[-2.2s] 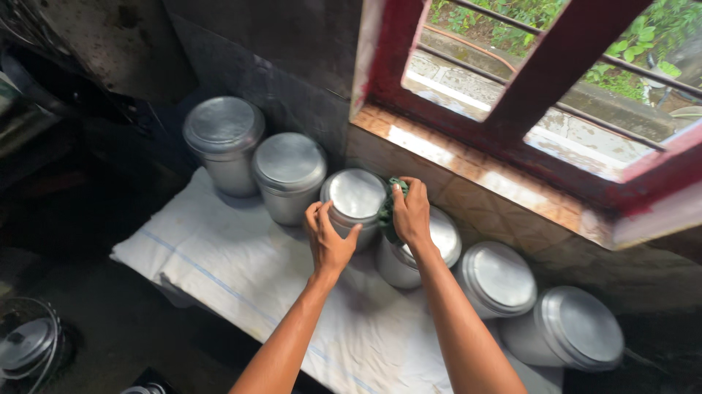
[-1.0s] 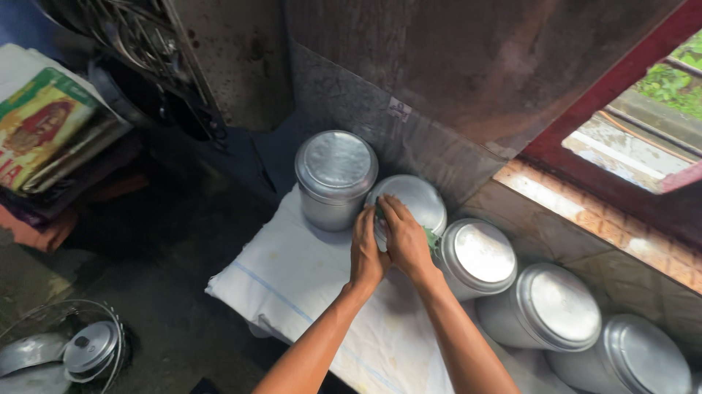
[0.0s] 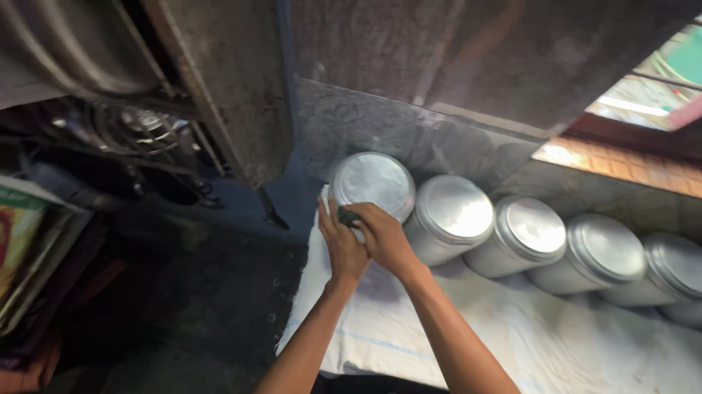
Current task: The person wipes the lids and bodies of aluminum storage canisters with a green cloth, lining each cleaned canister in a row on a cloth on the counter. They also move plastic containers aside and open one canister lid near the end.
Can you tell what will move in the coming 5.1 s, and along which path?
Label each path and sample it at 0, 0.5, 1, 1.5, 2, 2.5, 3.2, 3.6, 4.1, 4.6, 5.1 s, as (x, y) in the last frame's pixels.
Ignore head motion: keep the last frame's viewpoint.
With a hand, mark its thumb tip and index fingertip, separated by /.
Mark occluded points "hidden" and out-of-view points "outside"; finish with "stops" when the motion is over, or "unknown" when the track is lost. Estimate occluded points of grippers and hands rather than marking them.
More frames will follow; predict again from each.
green cloth: (349, 217) (501, 296) (507, 312) stops
round aluminum canister lid: (373, 187) (373, 187) (373, 187) (363, 186) (358, 186) stops
left hand: (375, 224)/(337, 196) (470, 306)/(471, 273) (409, 265)/(404, 245) (336, 179)/(321, 163) (315, 167)/(335, 158) (307, 168)/(326, 153) (315, 163)/(345, 160) (304, 165)/(343, 162) (305, 163)/(344, 158) (313, 161)/(344, 155) (351, 243)/(322, 170)
right hand: (360, 223)/(350, 206) (509, 283)/(503, 287) (469, 267)/(475, 257) (371, 227)/(401, 166) (368, 239)/(391, 173) (364, 240)/(385, 173) (364, 241)/(381, 174) (364, 242)/(381, 177) (366, 240)/(383, 178) (371, 239)/(384, 174) (374, 238)/(386, 172)

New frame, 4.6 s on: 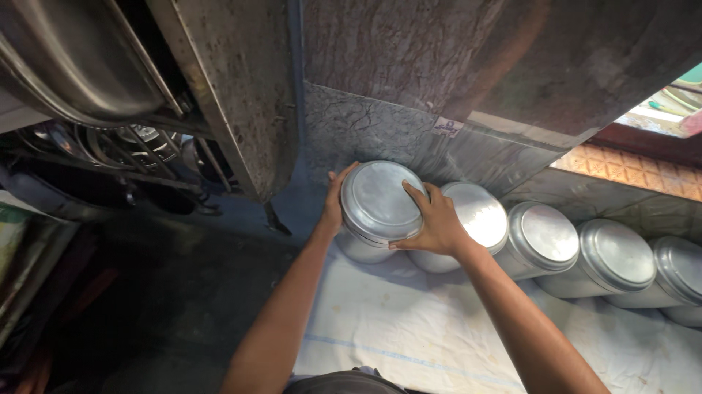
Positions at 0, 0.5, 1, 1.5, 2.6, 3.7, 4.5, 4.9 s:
left hand: (329, 170)/(358, 162) (371, 255)/(338, 179) (375, 248)/(338, 177) stops
right hand: (393, 251)/(404, 183) (396, 251)/(407, 181) (405, 252)/(401, 178) (399, 239)/(389, 170) (355, 223)/(384, 160) (361, 229)/(383, 164) (398, 184)/(424, 175) (396, 185)/(415, 162)

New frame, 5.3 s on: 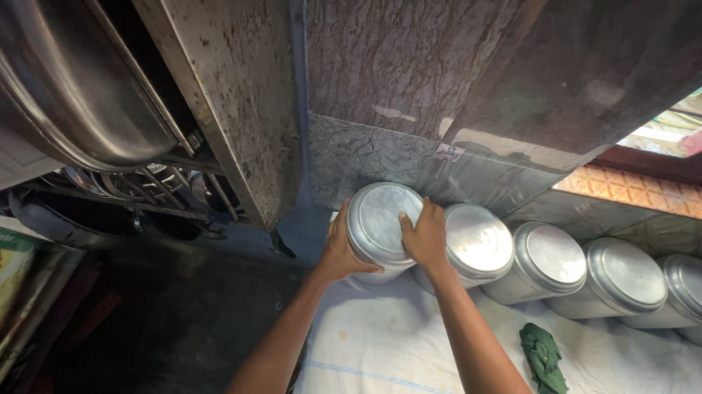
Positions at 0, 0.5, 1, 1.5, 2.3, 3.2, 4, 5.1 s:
right hand: (402, 214)/(427, 196) (389, 227)/(423, 198) (391, 231)/(414, 187) (399, 235)/(411, 186) (395, 236)/(422, 190) (390, 243)/(420, 198) (357, 220)/(385, 179) (362, 247)/(390, 185)

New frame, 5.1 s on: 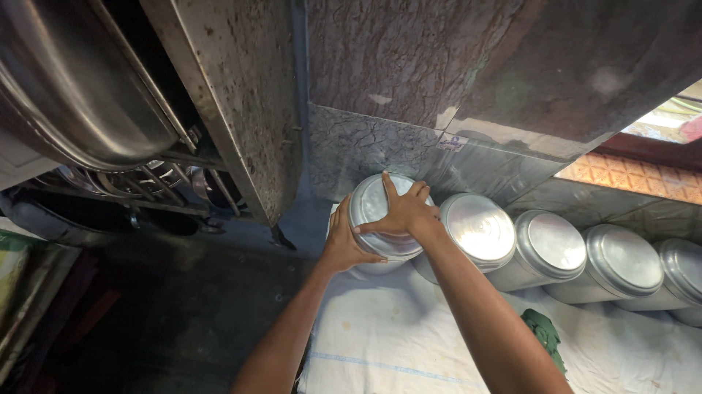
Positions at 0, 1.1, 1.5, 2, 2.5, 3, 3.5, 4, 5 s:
round aluminum canister lid: (389, 213) (390, 212) (389, 213) (391, 212) (394, 212) (393, 214) (394, 212) (395, 214) (422, 251)
left hand: (384, 264)/(348, 195) (386, 260)/(349, 193) (384, 262)/(349, 193) (385, 260)/(352, 191) (386, 260)/(352, 191) (385, 262)/(351, 193) (361, 199)/(356, 185) (352, 200)/(359, 184) (373, 240)/(370, 213)
right hand: (358, 237)/(385, 174) (362, 236)/(385, 173) (358, 237)/(382, 174) (355, 228)/(383, 170) (373, 244)/(370, 178) (360, 239)/(370, 180) (411, 210)/(438, 190) (421, 208)/(437, 194) (471, 257)/(477, 233)

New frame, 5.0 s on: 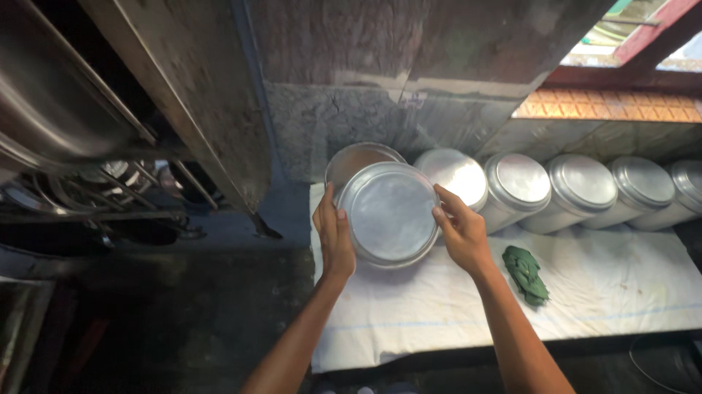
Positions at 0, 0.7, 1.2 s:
green cloth: (525, 275) (504, 266) (397, 288)
round aluminum canister lid: (388, 213) (366, 290) (354, 290)
left hand: (339, 212)/(332, 187) (343, 284)/(338, 279) (315, 282)/(326, 290)
right hand: (435, 210)/(438, 187) (504, 286)/(492, 257) (394, 285)/(392, 262)

